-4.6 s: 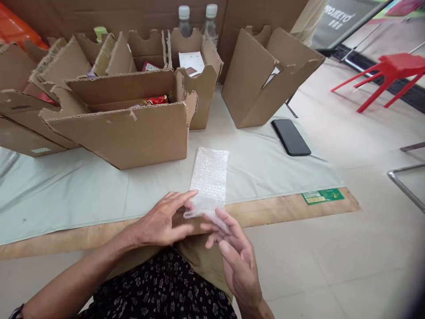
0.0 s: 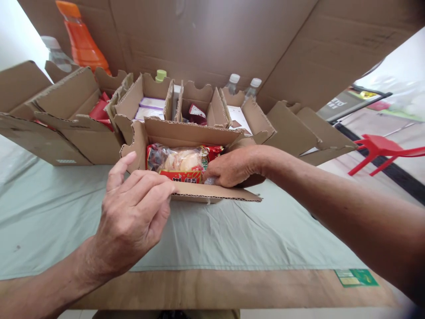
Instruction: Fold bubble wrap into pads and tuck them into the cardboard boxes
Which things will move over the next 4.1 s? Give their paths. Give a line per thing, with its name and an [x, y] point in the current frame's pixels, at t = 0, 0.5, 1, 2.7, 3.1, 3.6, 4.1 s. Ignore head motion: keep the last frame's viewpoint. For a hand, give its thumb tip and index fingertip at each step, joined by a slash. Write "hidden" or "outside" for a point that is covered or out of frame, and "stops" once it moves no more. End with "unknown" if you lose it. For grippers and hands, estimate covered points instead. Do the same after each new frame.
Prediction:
cardboard box with red snack packet: [186, 168] [186, 168] [186, 168] [318, 257] [319, 237] [312, 205] [291, 173]
right hand: [216, 176]/[216, 177] [227, 174]/[226, 180] [240, 201]/[245, 176] [296, 302]/[306, 281] [304, 270]/[338, 258] [273, 231]/[351, 242] [271, 212]/[305, 198]

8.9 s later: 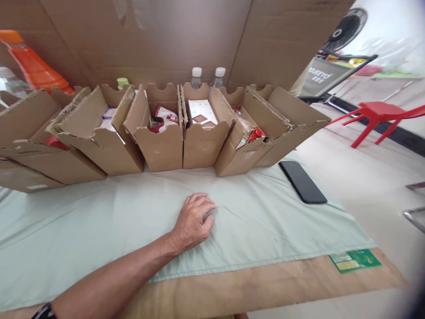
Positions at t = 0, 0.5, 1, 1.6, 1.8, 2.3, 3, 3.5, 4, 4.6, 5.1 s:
cardboard box with white carton: [204, 127] [204, 127] [204, 127] [204, 127] [204, 127] [204, 133] [269, 231] [136, 181] [129, 178] stops
left hand: [208, 215]/[218, 211] [218, 237]/[226, 233] [218, 233]/[227, 233] [216, 229]/[228, 229] [217, 230]/[228, 229] [189, 194]/[190, 176] [196, 231]/[186, 186] [109, 231]/[85, 201] [121, 224]/[103, 196] outside outside

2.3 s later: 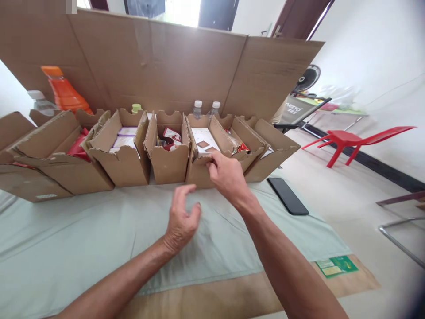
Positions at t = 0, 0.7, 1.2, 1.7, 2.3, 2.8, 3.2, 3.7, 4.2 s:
cardboard box with white carton: [207, 151] [261, 230] [153, 189] [148, 187] stops
clear bubble wrap sheet: hidden hidden outside outside outside outside hidden [107, 281] [131, 298]
left hand: [193, 202]/[195, 186] [202, 234]/[192, 195] [123, 235]/[102, 207] [131, 231]/[113, 204] outside outside outside [120, 279]/[130, 317] outside/[167, 300]
right hand: [209, 162]/[204, 162] [291, 289]/[292, 257] [193, 209]/[195, 197] [188, 222]/[193, 205] [193, 214]/[198, 204] [188, 213]/[192, 210] unknown

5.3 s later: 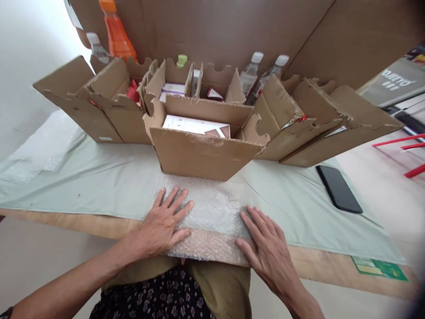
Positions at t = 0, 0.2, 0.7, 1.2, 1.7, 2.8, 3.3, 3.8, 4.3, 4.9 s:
clear bubble wrap sheet: [206, 222] [202, 216] [185, 239] [183, 215] [183, 214] [249, 241] [251, 240] [254, 224] [252, 220] [254, 223]
left hand: [188, 229]/[191, 204] [189, 227]/[193, 202] [152, 264]/[166, 232] [147, 221]/[148, 217] [145, 218]/[140, 206] [237, 260]/[255, 260] [228, 264]/[237, 270] [231, 238]/[243, 221] [231, 239]/[241, 223] [232, 229]/[239, 224]
right hand: [239, 236]/[238, 211] [236, 259]/[230, 234] [244, 251]/[235, 249] [226, 203]/[229, 188] [224, 204]/[228, 193] [253, 281]/[250, 273] [274, 301]/[261, 286] [261, 255]/[276, 243] [247, 263]/[244, 249] [267, 252]/[270, 244]

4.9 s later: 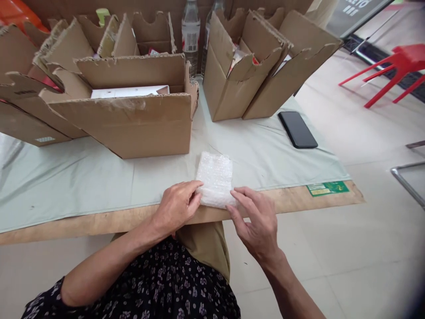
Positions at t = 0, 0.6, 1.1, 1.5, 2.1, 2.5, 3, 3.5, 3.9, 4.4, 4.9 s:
cardboard box with white carton: [129, 109] [129, 109] [129, 109] [129, 109] [129, 109] [129, 109] [129, 109] [168, 151] [135, 121] [243, 132] [226, 112]
clear bubble wrap sheet: [215, 180] [215, 180] [203, 191] [206, 218] [172, 24] [171, 63] [170, 87] stops
left hand: [198, 192]/[204, 185] [196, 180]/[203, 172] [205, 203]/[208, 190] [201, 226]/[210, 227] [165, 198]/[172, 197] [164, 203]/[172, 202] [101, 152]/[85, 131] [131, 197]/[127, 181] [118, 176]/[104, 153] [192, 138]/[183, 111] [194, 149]/[190, 123]
right hand: [229, 201]/[229, 193] [224, 192]/[221, 184] [217, 199]/[211, 194] [208, 220]/[200, 205] [201, 2]/outside [174, 88]/[173, 89] [190, 113]/[198, 97] [207, 161]/[210, 150] [196, 145]/[199, 128] [247, 193]/[280, 167] [228, 163]/[237, 163]

